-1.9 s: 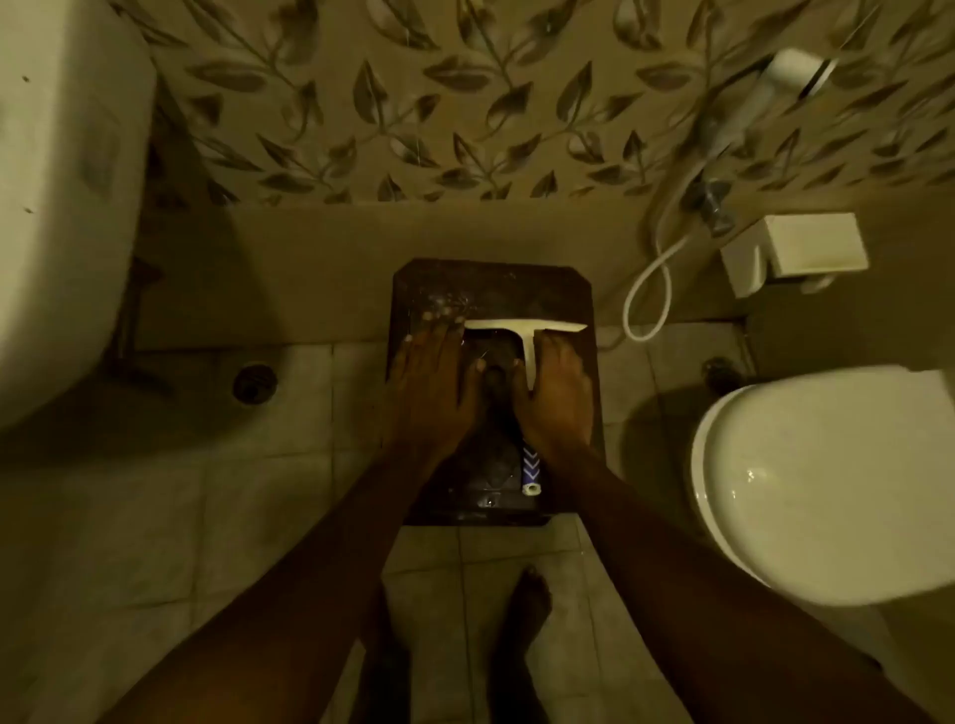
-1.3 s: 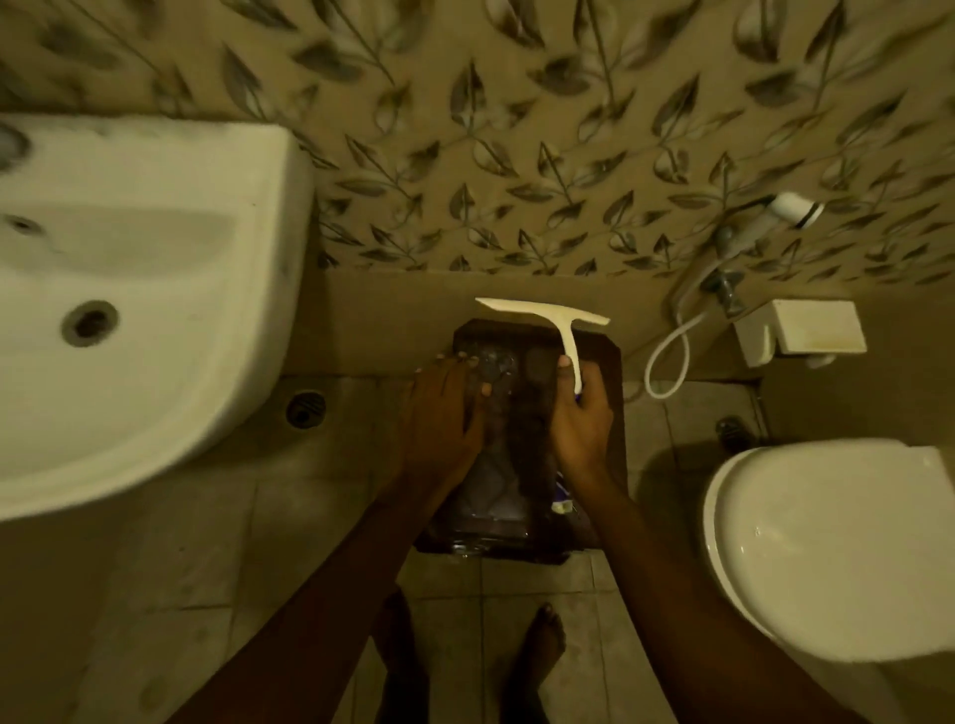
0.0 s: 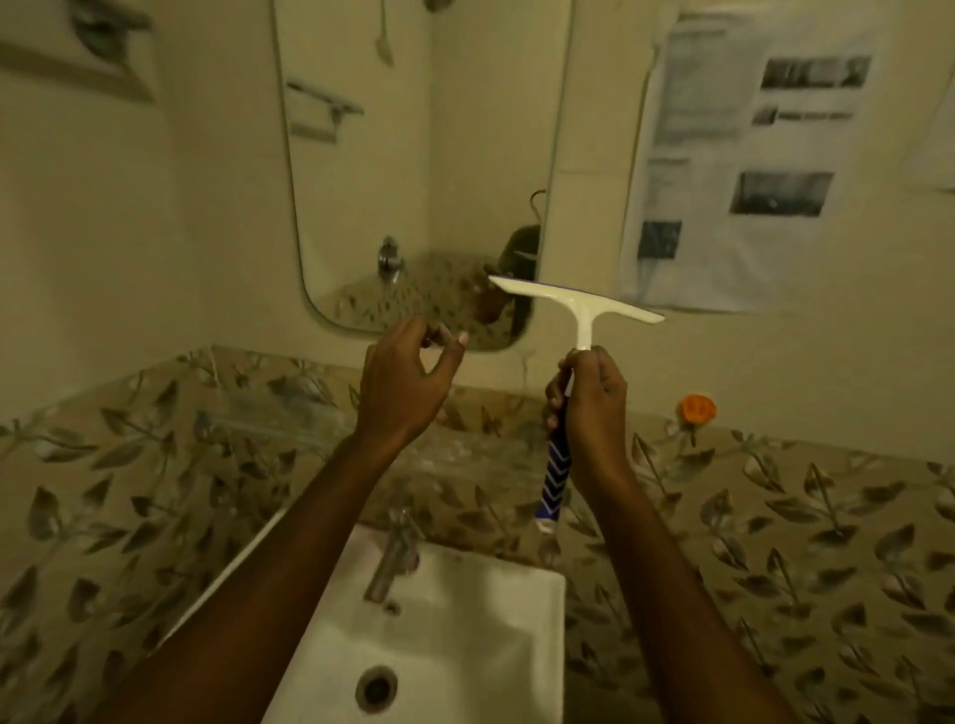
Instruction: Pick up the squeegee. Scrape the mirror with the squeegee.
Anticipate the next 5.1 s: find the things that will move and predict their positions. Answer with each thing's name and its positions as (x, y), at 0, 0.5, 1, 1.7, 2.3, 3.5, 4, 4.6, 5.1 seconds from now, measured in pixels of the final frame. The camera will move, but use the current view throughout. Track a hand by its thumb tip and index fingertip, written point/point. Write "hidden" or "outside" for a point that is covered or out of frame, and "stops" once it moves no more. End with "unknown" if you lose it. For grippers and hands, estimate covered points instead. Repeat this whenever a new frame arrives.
white squeegee with blue patterned handle: (582, 340) (556, 109) outside outside outside outside (545, 77) (538, 196) (535, 245)
left hand: (461, 336)/(446, 350) (433, 168)/(424, 169) (459, 67)/(448, 73) (440, 69)/(444, 46) (435, 85)/(443, 36) (438, 85)/(445, 41) (430, 97)/(432, 75) (441, 187)/(443, 171) (436, 232)/(440, 214)
right hand: (579, 356)/(560, 371) (552, 89)/(532, 131) outside outside outside outside/(534, 21) (544, 52)/(522, 123) (530, 188)/(516, 244) (534, 248)/(520, 296)

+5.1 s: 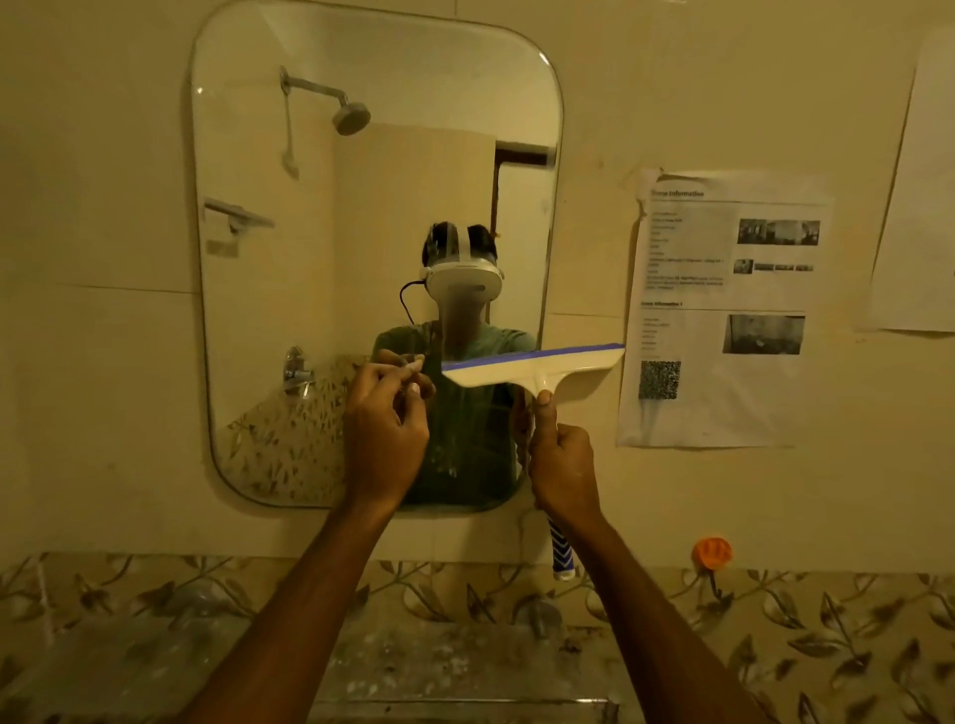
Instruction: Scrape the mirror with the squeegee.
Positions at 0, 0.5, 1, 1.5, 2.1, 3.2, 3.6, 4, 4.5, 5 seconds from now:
white squeegee with blue patterned handle: (540, 396) (542, 461) (553, 497) (503, 314) (476, 81) (430, 284) (460, 175) (465, 183) (465, 428) (464, 394)
left hand: (413, 382)/(416, 361) (421, 424)/(426, 409) (404, 454)/(405, 433) (280, 283)/(277, 264) (208, 178)/(188, 165) (202, 201)/(206, 198) (201, 202)/(200, 199) (208, 202)/(217, 205) (195, 230)/(210, 238) (195, 274)/(213, 290)
right hand: (542, 400)/(522, 453) (539, 469)/(543, 526) (560, 508)/(575, 565) (512, 309)/(474, 358) (490, 31)/(457, 105) (443, 270)/(400, 332) (482, 137)/(440, 203) (480, 143)/(436, 219) (468, 415)/(442, 476) (468, 382)/(440, 405)

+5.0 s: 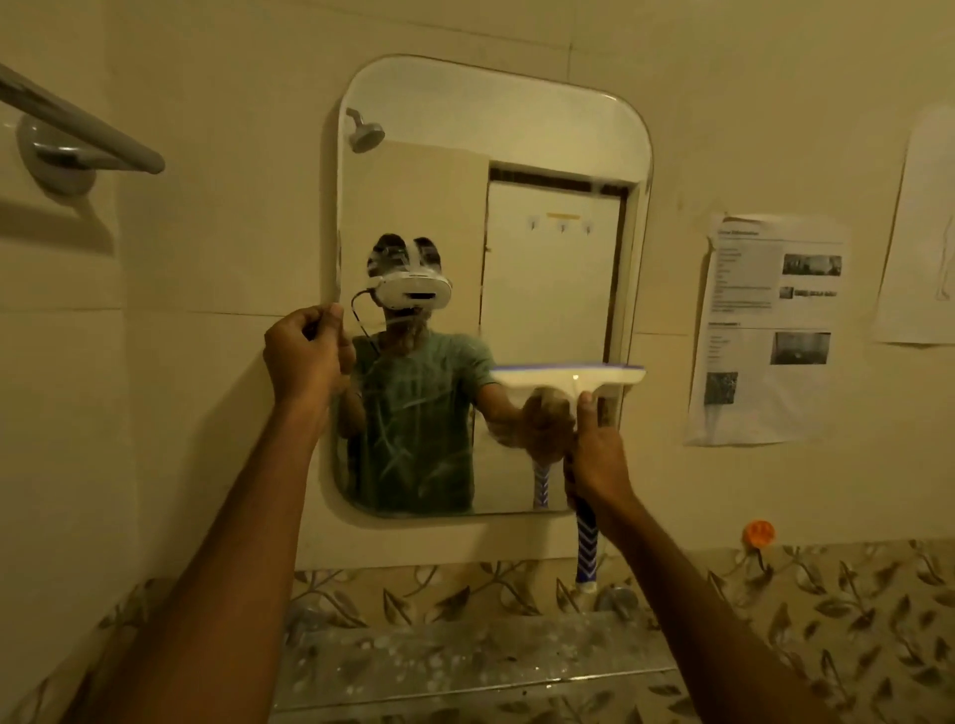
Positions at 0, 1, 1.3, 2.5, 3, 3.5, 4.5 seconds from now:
white squeegee with blue patterned handle: (579, 406) (573, 439) (584, 487) (526, 332) (490, 134) (474, 226) (491, 276)
left hand: (335, 302)/(345, 316) (335, 375)/(342, 385) (333, 377)/(338, 385) (329, 275)/(330, 272) (332, 233)/(333, 233) stops
right hand: (586, 395)/(552, 416) (580, 439)/(554, 484) (590, 492)/(604, 552) (528, 336)/(496, 366) (506, 101)/(472, 161) (477, 210)/(440, 262) (494, 261)/(453, 314)

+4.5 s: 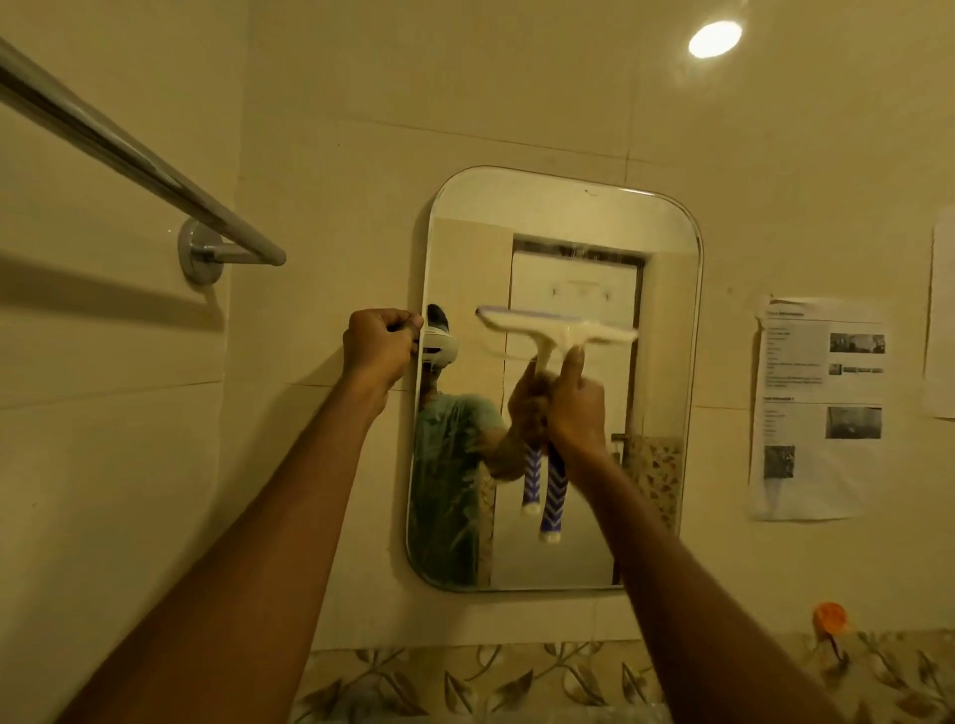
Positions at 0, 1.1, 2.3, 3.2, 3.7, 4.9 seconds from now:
white squeegee with blue patterned handle: (566, 355) (548, 520) (572, 593) (552, 336) (524, 217) (505, 334)
left hand: (414, 317)/(415, 317) (418, 369)/(421, 371) (404, 453)/(406, 448) (420, 329)/(420, 320) (410, 326)/(419, 322) (365, 285)/(422, 321)
right hand: (571, 343)/(526, 389) (553, 514)/(523, 565) (576, 599)/(604, 667) (556, 330)/(528, 363) (540, 191)/(506, 234) (509, 322)/(471, 370)

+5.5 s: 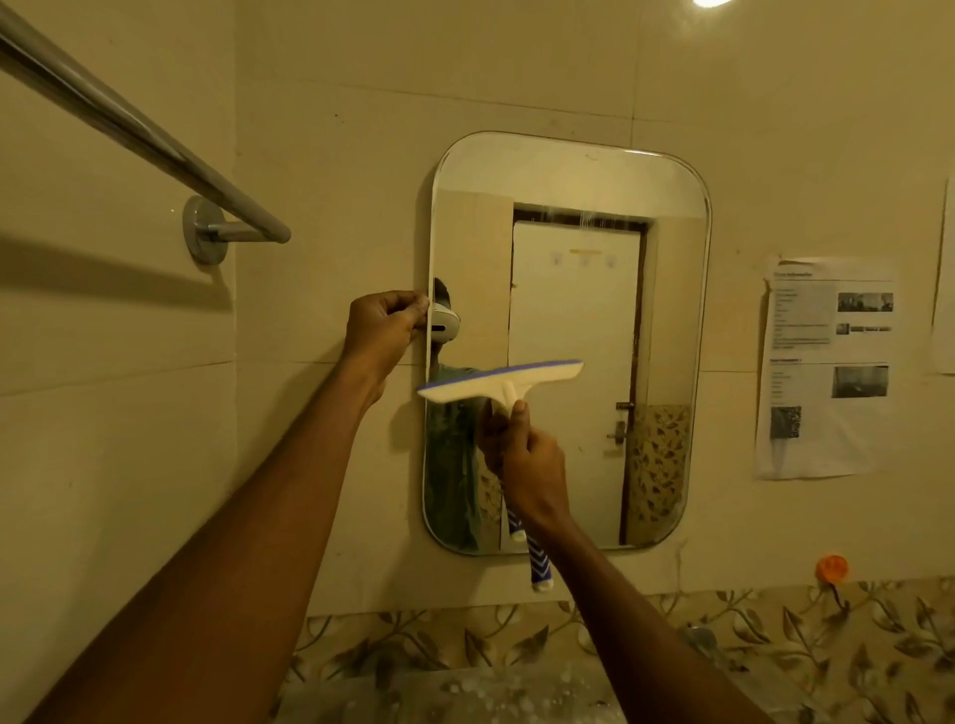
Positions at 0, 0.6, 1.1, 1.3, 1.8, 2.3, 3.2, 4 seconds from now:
white squeegee with blue patterned handle: (512, 406) (506, 504) (510, 430) (506, 501) (535, 550) (504, 599) (573, 584) (643, 565)
left hand: (424, 302)/(425, 300) (429, 331)/(423, 308) (438, 355)/(423, 341) (437, 366)/(423, 352) (432, 379)/(421, 363) (425, 462)/(419, 450) (421, 476)/(417, 465) (426, 493)/(413, 483)
right hand: (515, 407)/(486, 437) (511, 511)/(487, 536) (515, 436)/(489, 457) (509, 508)/(491, 527) (539, 559)/(566, 616) (506, 606)/(536, 632) (577, 590)/(625, 629) (645, 573)/(697, 607)

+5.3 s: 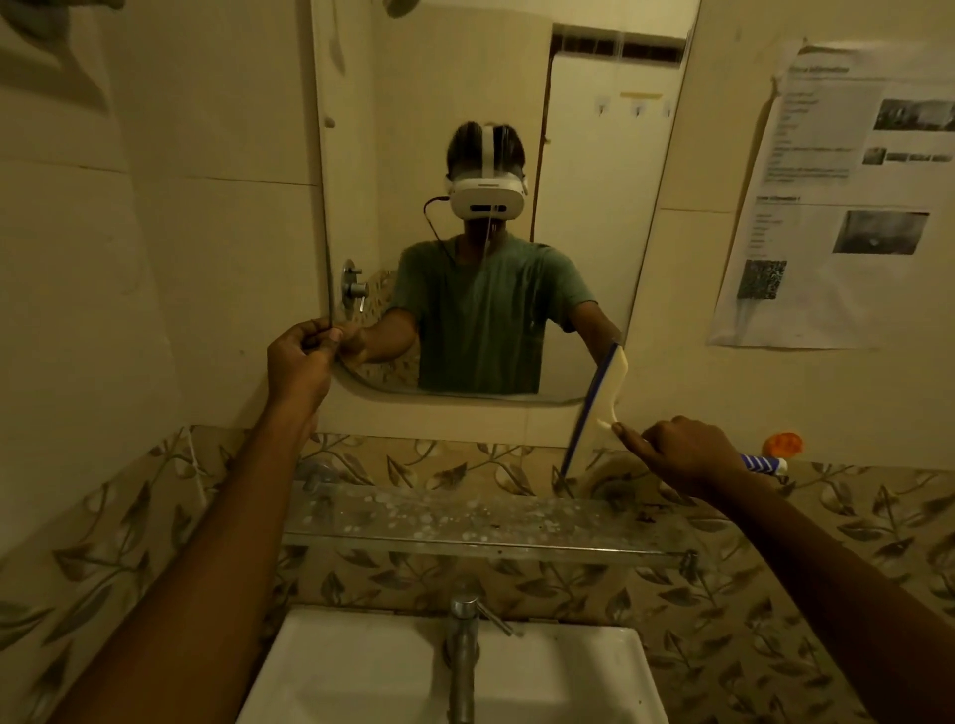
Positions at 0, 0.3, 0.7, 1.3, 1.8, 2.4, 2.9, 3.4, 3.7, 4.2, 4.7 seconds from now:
white squeegee with blue patterned handle: (615, 425) (621, 434) (443, 411) (400, 374) (522, 394) (523, 384) (610, 405) (415, 346) (385, 312) (575, 320) (455, 313)
left hand: (334, 330)/(326, 319) (338, 330)/(329, 319) (323, 288)/(324, 276) (322, 291)/(326, 280) (325, 291)/(327, 279) (325, 289)/(327, 278) (326, 289)/(327, 280) (316, 222)/(324, 218) (316, 231)/(326, 228) (323, 226)/(332, 228) (323, 233)/(333, 238)
right hand: (615, 428)/(661, 467) (624, 438)/(653, 487) (434, 408)/(487, 438) (386, 371)/(434, 380) (519, 395)/(558, 426) (518, 384)/(551, 392) (613, 405)/(652, 448) (408, 338)/(457, 364) (370, 310)/(419, 310) (573, 323)/(598, 346) (447, 311)/(481, 300)

